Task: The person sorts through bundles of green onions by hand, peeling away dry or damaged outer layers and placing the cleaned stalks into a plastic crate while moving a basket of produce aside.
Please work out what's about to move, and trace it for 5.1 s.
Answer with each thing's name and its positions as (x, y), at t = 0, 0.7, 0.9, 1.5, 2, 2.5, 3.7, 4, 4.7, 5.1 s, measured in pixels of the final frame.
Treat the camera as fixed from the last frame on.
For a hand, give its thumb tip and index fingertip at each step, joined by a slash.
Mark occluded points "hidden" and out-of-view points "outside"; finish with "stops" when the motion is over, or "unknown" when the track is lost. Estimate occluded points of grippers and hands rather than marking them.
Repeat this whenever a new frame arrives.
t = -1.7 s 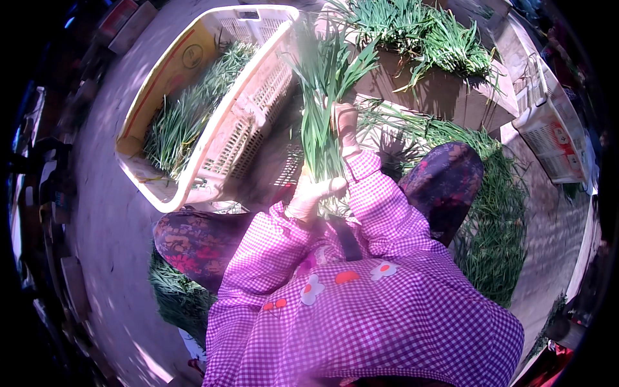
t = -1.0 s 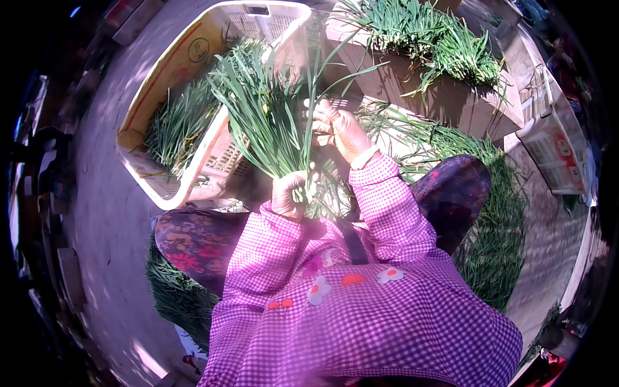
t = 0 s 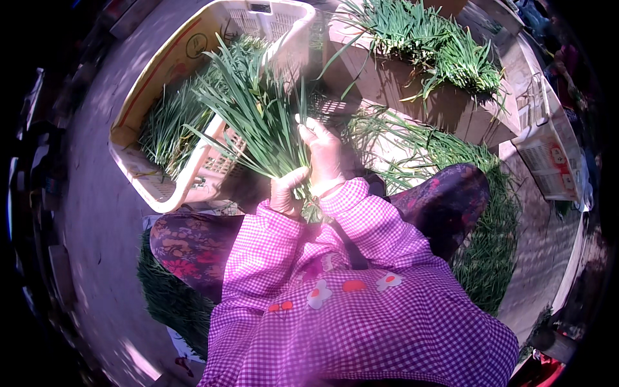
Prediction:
bunch of green onions: (265, 126) (255, 125) (253, 126) (256, 129) (260, 125) (241, 123) (250, 123) (252, 122) (245, 124) (237, 123)
left hand: (302, 174)/(297, 153) (288, 167)/(298, 159) (288, 169)/(300, 161) (294, 173)/(298, 156) (296, 177)/(307, 166) (278, 157)/(284, 144) (282, 163)/(289, 154) (280, 163)/(291, 154) (283, 161)/(291, 148) (279, 162)/(285, 150)
right hand: (302, 128)/(299, 117) (318, 119)/(314, 111) (291, 148)/(295, 138) (291, 149)/(296, 136) (301, 139)/(305, 136) (301, 158)/(307, 155) (342, 119)/(346, 106) (304, 164)/(306, 156) (293, 169)/(305, 163) (298, 164)/(303, 160)

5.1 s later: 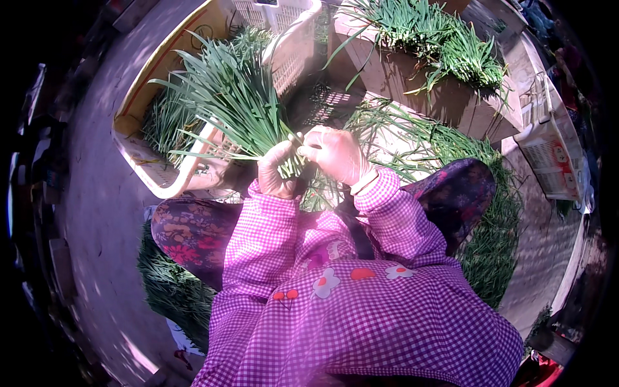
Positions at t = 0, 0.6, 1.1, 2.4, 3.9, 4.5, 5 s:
bunch of green onions: (244, 108) (281, 108) (290, 106) (286, 106) (174, 142) (171, 136) (212, 118)
left hand: (285, 148)/(291, 136) (302, 160)/(312, 148) (309, 166)/(312, 151) (311, 165)/(304, 141) (233, 180)/(232, 182) (212, 184)/(206, 175) (230, 168)/(213, 159)
right hand: (304, 149)/(309, 146) (326, 119)/(332, 99) (398, 95)/(401, 75) (303, 126)/(307, 112) (215, 175)/(218, 178) (219, 183)/(221, 158) (216, 184)/(215, 167)

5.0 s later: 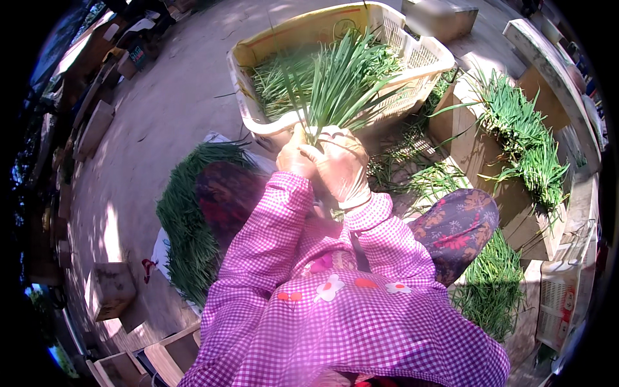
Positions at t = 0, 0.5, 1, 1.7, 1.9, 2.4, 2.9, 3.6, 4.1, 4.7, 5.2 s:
bunch of green onions: (334, 97) (297, 94) (312, 101) (323, 103) (321, 102) (314, 101) (275, 103) (335, 90) (340, 89) (342, 81) (320, 107)
left hand: (319, 144)/(310, 128) (316, 138)/(315, 132) (329, 146)/(333, 138) (334, 156)/(335, 136) (333, 158)/(335, 138) (328, 151)/(329, 141) (291, 136)/(306, 130) (332, 146)/(307, 118) (344, 142)/(332, 129) (347, 152)/(319, 112) (344, 168)/(342, 150)
right hand: (311, 146)/(318, 132) (346, 127)/(341, 121) (341, 146)/(337, 138) (335, 141)/(335, 128) (330, 143)/(333, 133) (357, 124)/(356, 119) (323, 164)/(323, 153) (330, 142)/(332, 146) (331, 119)/(309, 116) (342, 114)/(323, 112) (330, 133)/(341, 148)

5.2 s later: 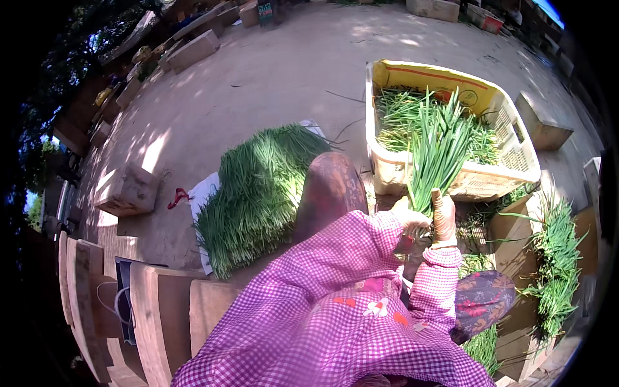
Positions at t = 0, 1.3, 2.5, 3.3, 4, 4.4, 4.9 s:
bunch of green onions: (435, 163) (438, 172) (442, 192) (446, 195) (444, 196) (430, 165) (421, 149)
left hand: (428, 222)/(431, 206) (423, 221)/(427, 214) (416, 235)/(423, 226) (409, 236)/(422, 231) (410, 235)/(422, 231) (412, 207)/(420, 212) (411, 192)/(426, 183)
right hand: (435, 190)/(430, 204) (461, 212)/(458, 212) (512, 229)/(516, 224) (490, 223)/(493, 219) (506, 220)/(503, 214) (516, 241)/(509, 232) (432, 236)/(427, 236)

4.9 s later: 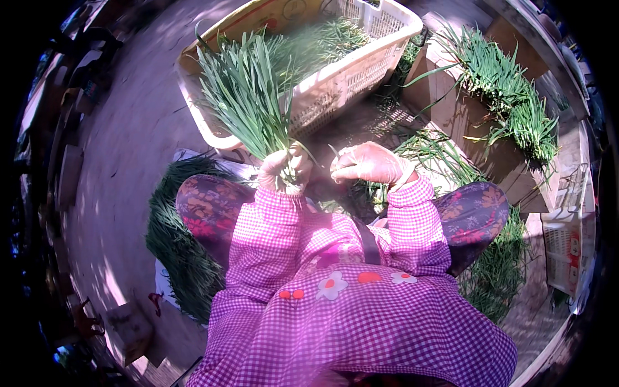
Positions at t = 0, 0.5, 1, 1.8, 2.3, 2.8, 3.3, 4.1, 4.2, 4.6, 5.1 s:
bunch of green onions: (256, 106) (260, 101) (344, 99) (295, 113) (279, 108) (268, 108) (296, 104) (256, 105) (253, 110) (256, 115) (268, 111)
left hand: (281, 156)/(291, 132) (293, 151)/(291, 138) (332, 163)/(307, 120) (318, 169)/(320, 149) (307, 161)/(311, 148) (301, 157)/(300, 149) (314, 169)/(315, 157) (289, 147)/(302, 128) (292, 150)/(305, 128) (302, 152)/(314, 134) (317, 160)/(313, 140)
right hand: (340, 177)/(338, 177) (330, 156)/(333, 129) (328, 131)/(319, 128) (328, 137)/(331, 136) (322, 156)/(319, 149) (360, 131)/(363, 123) (368, 107)/(372, 90) (272, 190)/(268, 142) (272, 175)/(270, 126) (283, 161)/(286, 119) (302, 145)/(303, 140)

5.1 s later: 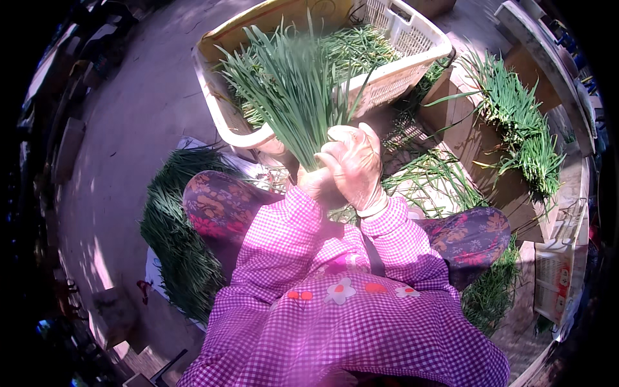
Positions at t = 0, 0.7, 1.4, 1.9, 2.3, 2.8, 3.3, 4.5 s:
bunch of green onions: (298, 111) (277, 98) (293, 111) (344, 115) (350, 123) (348, 126) (344, 124) (355, 127)
left hand: (339, 170)/(338, 148) (327, 160)/(321, 144) (323, 183)/(321, 171) (344, 192)/(346, 182) (346, 200)/(350, 186) (347, 200)/(353, 183) (342, 193)/(345, 185) (344, 196)/(344, 182)
right hand: (330, 154)/(332, 148) (312, 154)/(316, 155) (351, 153)/(347, 146) (456, 85)/(457, 77) (416, 107)/(417, 94) (410, 123)/(414, 116) (476, 77)/(472, 71) (454, 89)/(449, 78)

